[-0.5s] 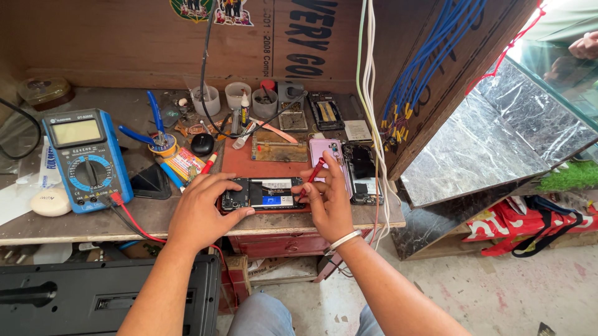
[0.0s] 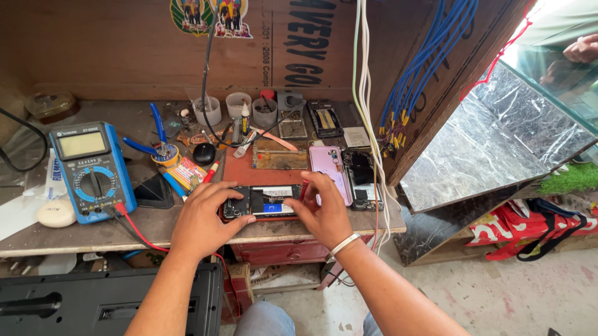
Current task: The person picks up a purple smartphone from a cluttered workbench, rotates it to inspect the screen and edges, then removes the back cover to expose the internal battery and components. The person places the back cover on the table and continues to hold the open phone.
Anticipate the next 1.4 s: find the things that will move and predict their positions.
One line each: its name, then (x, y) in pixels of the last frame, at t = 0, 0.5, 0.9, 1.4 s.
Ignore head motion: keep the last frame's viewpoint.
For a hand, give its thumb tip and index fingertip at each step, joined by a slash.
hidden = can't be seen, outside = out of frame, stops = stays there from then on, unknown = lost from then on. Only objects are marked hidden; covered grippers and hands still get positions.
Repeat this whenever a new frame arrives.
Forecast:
opened smartphone with exposed battery: (264, 202) (264, 201) (274, 199) (285, 196)
left hand: (251, 220)/(237, 199) (255, 216)/(240, 194) (288, 176)/(285, 152) (295, 187)/(288, 154)
right hand: (288, 198)/(302, 168) (282, 202)/(289, 176) (299, 174)/(293, 158) (293, 189)/(298, 162)

